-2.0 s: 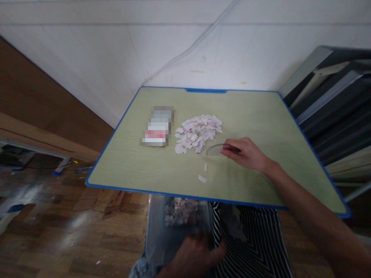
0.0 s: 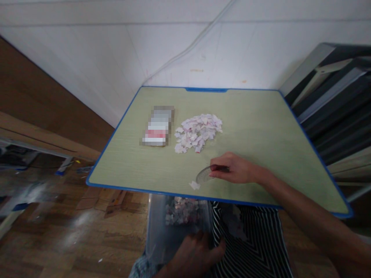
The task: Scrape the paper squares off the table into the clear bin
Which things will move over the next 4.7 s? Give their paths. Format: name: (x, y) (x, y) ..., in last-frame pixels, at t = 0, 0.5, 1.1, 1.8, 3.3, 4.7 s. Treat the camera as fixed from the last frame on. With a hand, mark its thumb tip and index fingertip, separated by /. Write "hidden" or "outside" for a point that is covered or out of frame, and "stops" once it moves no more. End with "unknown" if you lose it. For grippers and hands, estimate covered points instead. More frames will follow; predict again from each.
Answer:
clear plastic protractor: (206, 175) (198, 186) (209, 159) (239, 177) (224, 137) (199, 183)
right hand: (209, 174)/(218, 177) (202, 185)/(211, 188) (213, 159)/(212, 161) (241, 175)/(241, 178) (229, 139)/(234, 144) (206, 181)/(214, 185)

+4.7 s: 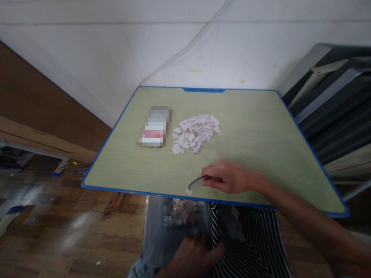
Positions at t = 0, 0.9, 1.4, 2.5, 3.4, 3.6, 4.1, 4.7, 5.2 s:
clear plastic protractor: (197, 184) (238, 186) (239, 186) (209, 169) (216, 143) (218, 139) (218, 142) (220, 154) (210, 163)
right hand: (204, 182)/(212, 186) (240, 185)/(251, 181) (242, 184)/(254, 182) (214, 172)/(220, 174) (218, 148)/(231, 154) (223, 144)/(235, 149) (224, 145)/(236, 150) (226, 155)/(239, 158) (214, 166)/(229, 167)

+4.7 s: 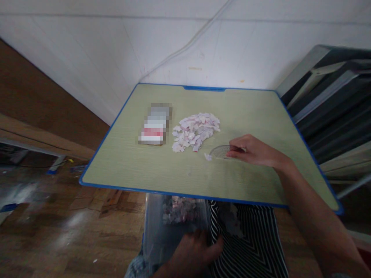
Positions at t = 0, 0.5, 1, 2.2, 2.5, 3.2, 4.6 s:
clear plastic protractor: (220, 152) (210, 162) (206, 160) (225, 161) (218, 158) (220, 171) (240, 182)
right hand: (225, 153)/(239, 156) (214, 164)/(229, 165) (213, 162)/(226, 166) (227, 161)/(244, 163) (223, 160)/(236, 162) (225, 174)/(236, 174) (247, 185)/(260, 180)

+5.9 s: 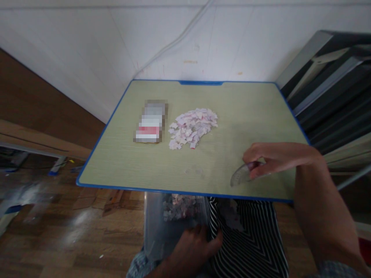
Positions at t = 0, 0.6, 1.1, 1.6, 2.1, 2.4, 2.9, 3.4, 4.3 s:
clear plastic protractor: hidden (192, 163) (181, 180) (180, 183) (183, 180) (181, 185) (179, 187) (178, 187) (203, 186)

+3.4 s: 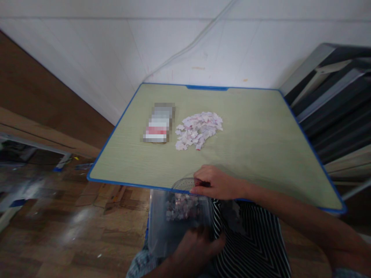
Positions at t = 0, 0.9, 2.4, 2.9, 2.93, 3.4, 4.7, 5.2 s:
clear plastic protractor: (183, 186) (208, 186) (208, 183) (215, 135) (214, 131) (214, 129) (232, 150) (229, 142)
left hand: (211, 247)/(223, 233) (210, 246)/(223, 234) (210, 247)/(224, 235) (206, 251)/(221, 242) (206, 251)/(221, 242) (206, 247)/(222, 238) stops
right hand: (189, 192)/(202, 193) (214, 190)/(221, 191) (213, 185)/(220, 187) (219, 138)/(221, 140) (219, 135)/(222, 138) (220, 131)/(221, 135) (235, 149)/(242, 153) (233, 144)/(241, 149)

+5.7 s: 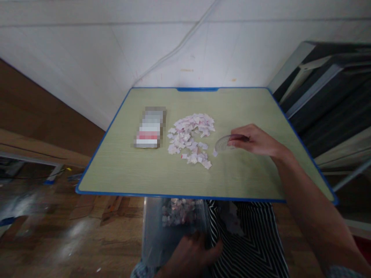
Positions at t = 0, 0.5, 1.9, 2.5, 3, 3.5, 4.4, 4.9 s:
clear plastic protractor: (224, 144) (224, 140) (217, 140) (222, 143) (223, 139) (227, 143) (222, 138) (238, 166)
right hand: (226, 143)/(241, 146) (227, 142)/(239, 146) (221, 141)/(227, 146) (226, 142)/(237, 147) (228, 140)/(237, 145) (229, 144)/(242, 149) (226, 140)/(233, 145) (240, 163)/(244, 167)

